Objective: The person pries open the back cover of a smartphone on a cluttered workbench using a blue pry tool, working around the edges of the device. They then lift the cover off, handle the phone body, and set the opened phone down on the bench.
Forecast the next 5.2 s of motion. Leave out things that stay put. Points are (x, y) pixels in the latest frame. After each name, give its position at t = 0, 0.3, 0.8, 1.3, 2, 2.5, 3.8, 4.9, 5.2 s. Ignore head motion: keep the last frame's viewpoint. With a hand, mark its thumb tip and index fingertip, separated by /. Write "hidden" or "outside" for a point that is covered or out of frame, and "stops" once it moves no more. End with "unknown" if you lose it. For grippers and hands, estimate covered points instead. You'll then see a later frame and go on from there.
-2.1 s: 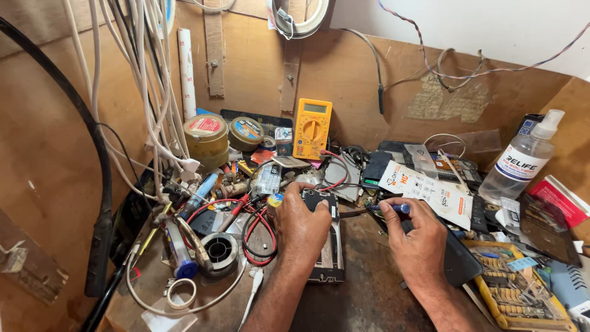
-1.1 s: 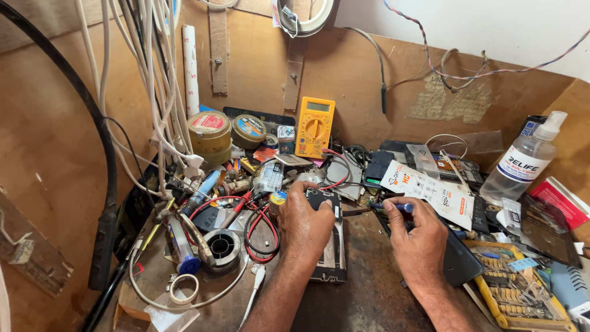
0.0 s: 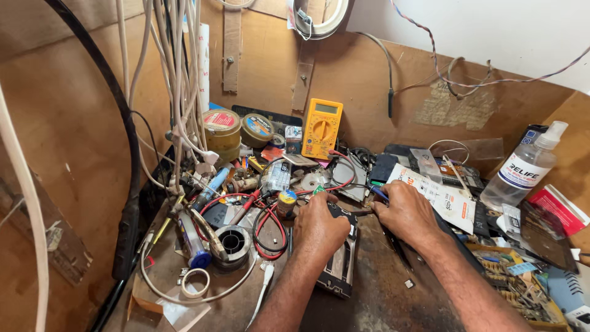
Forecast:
opened smartphone body: (339, 254) (341, 253) (342, 254) (337, 254) (335, 253) (352, 259) (353, 261) (352, 258) (349, 256)
blue pry tool / screwdriver: (379, 193) (378, 193) (376, 196) (390, 229) (385, 235) (396, 225) (379, 229) (414, 207) (415, 197)
left hand: (339, 220)/(332, 200) (338, 220)/(331, 200) (339, 221)/(332, 201) (339, 220)/(330, 201) (339, 220)/(329, 203) (351, 225)/(345, 212) (350, 224)/(347, 215) (353, 230)/(347, 212) (350, 230)/(344, 209)
right hand: (374, 204)/(382, 197) (374, 206)/(381, 202) (375, 202)/(381, 199) (378, 234)/(385, 227) (369, 239)/(379, 230) (383, 222)/(390, 224) (365, 228)/(373, 229) (410, 210)/(398, 210) (417, 191)/(412, 185)

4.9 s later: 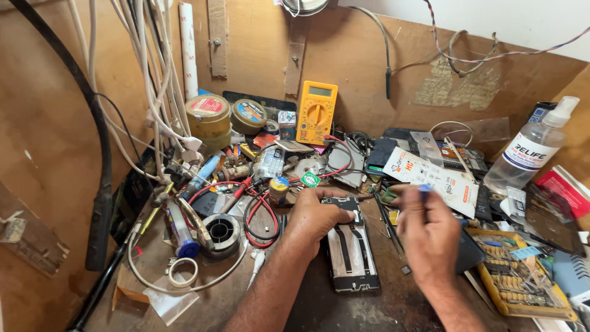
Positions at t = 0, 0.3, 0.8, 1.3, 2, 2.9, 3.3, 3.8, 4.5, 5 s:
blue pry tool / screwdriver: (413, 191) (413, 180) (392, 191) (391, 194) (390, 195) (389, 196) (387, 196) (385, 197) (379, 188) (382, 189)
right hand: (408, 194)/(396, 194) (415, 173)/(410, 168) (392, 187)/(411, 166) (389, 192)/(405, 169) (387, 194)/(402, 170) (387, 193)/(403, 171) (383, 192)/(398, 172) (377, 190)/(392, 186) (369, 188)/(379, 174) (368, 191)/(387, 179)

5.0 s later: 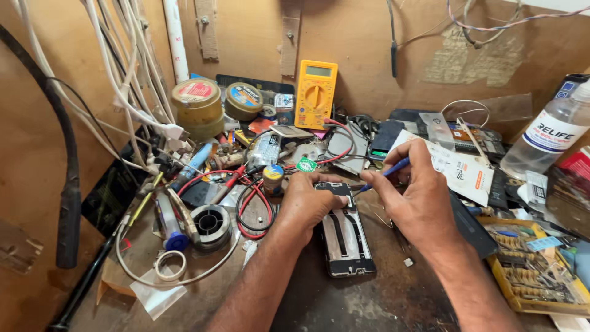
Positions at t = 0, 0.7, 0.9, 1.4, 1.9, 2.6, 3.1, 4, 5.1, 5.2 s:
opened smartphone body: (345, 230) (344, 230) (344, 228) (345, 230) (346, 227) (340, 206) (350, 216) (334, 220) stops
blue pry tool / screwdriver: (384, 174) (383, 175) (383, 174) (383, 174) (390, 179) (391, 243) stops
black phone back cover: (471, 228) (471, 228) (471, 228) (471, 228) (471, 228) (469, 223) (436, 227) (390, 199) (377, 185) (382, 183)
left hand: (347, 202)/(344, 184) (346, 201)/(341, 183) (346, 200)/(341, 184) (346, 200)/(342, 183) (345, 199)/(342, 182) (340, 173)/(332, 162) (348, 176)/(350, 171) (360, 171)/(353, 185) (333, 160)/(337, 169) (333, 156)/(338, 166)
right hand: (370, 176)/(390, 164) (367, 176)/(385, 160) (368, 174)/(386, 164) (366, 173)/(386, 166) (378, 174)/(394, 170) (394, 198)/(403, 191) (451, 216)/(464, 216) (416, 180)/(420, 180) (417, 182)/(366, 188) (420, 181)/(370, 184)

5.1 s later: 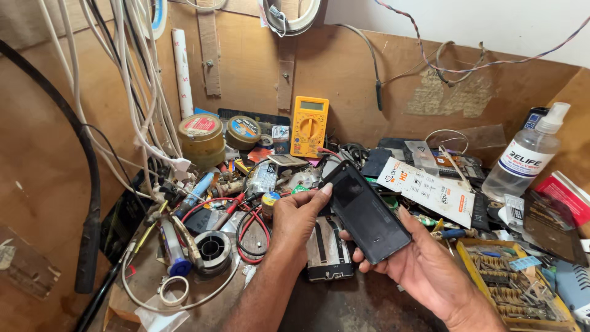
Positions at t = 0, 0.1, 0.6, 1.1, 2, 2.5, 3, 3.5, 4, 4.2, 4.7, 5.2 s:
opened smartphone body: (326, 242) (326, 242) (337, 224) (337, 220) (331, 227) (331, 227) (331, 228) (333, 230) (334, 230) (334, 230) (345, 223) (368, 216)
black phone back cover: (365, 212) (370, 210) (409, 188) (386, 192) (346, 219) (347, 220) (347, 221) (346, 220) (347, 221) (346, 219) (350, 217) (367, 214)
left hand: (327, 188)/(331, 196) (327, 184)/(332, 192) (350, 217)/(299, 171) (342, 213)/(316, 183) (295, 172)/(331, 176) (297, 171)/(334, 174) (299, 168)/(337, 175) (301, 167)/(337, 179) (303, 171)/(333, 178) (330, 188)/(331, 183) (325, 186)/(332, 183) (347, 196)/(346, 183)
right hand: (403, 208)/(358, 214) (406, 207)/(361, 210) (445, 195)/(400, 190) (400, 212)/(392, 194) (351, 240)/(361, 210) (352, 241)/(359, 216) (352, 242)/(355, 216) (356, 239)/(358, 215) (352, 242)/(353, 218) (351, 244)/(352, 217) (366, 232)/(365, 207) (387, 226)/(387, 210)

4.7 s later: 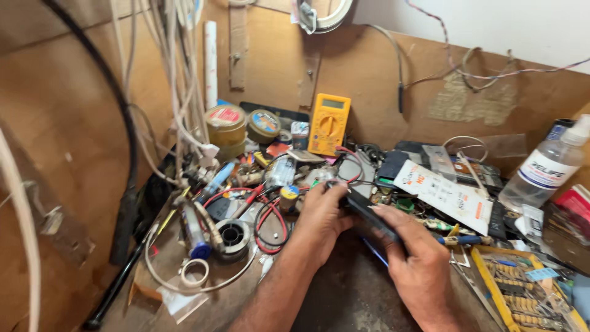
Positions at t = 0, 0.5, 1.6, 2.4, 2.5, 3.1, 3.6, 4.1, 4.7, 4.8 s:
opened smartphone body: (365, 219) (383, 215) (369, 220) (376, 223) (373, 221) (377, 224) (372, 229) (381, 215) (383, 209) (384, 210)
black phone back cover: (368, 216) (383, 214) (369, 220) (376, 223) (373, 221) (377, 224) (372, 229) (381, 217) (383, 211) (384, 212)
left hand: (342, 184)/(348, 182) (365, 194)/(364, 182) (361, 207)/(363, 199) (362, 214)/(365, 204) (360, 214)/(364, 204) (368, 216)/(371, 208) (373, 218)/(371, 216) (370, 210)/(369, 187) (352, 195)/(349, 174) (354, 196)/(351, 175)
right hand: (382, 231)/(384, 207) (403, 228)/(403, 212) (382, 218)/(379, 202) (387, 224)/(393, 212) (380, 226)/(385, 214) (379, 229)/(389, 218) (381, 225)/(388, 218) (384, 224)/(394, 213) (393, 219)/(407, 205) (391, 219)/(406, 208)

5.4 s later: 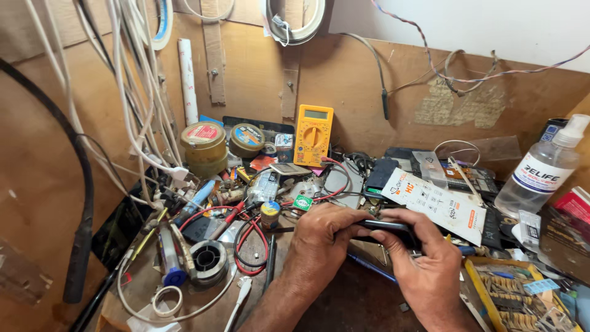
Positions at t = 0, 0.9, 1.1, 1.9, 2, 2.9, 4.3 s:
opened smartphone body: (376, 227) (371, 226) (368, 228) (359, 231) (358, 232) (352, 226) (372, 219)
black phone back cover: (376, 229) (371, 228) (368, 229) (359, 234) (358, 236) (352, 227) (372, 221)
left hand: (358, 227)/(365, 213) (355, 226)/(364, 216) (359, 228)/(361, 219) (362, 223)/(355, 221) (362, 223)/(356, 221) (338, 219)/(338, 208) (366, 219)/(365, 209)
right hand: (377, 232)/(386, 213) (377, 231)/(386, 220) (375, 233)/(385, 225) (371, 231)/(380, 228) (370, 230)/(376, 221) (364, 232)/(373, 219) (386, 220)/(388, 209)

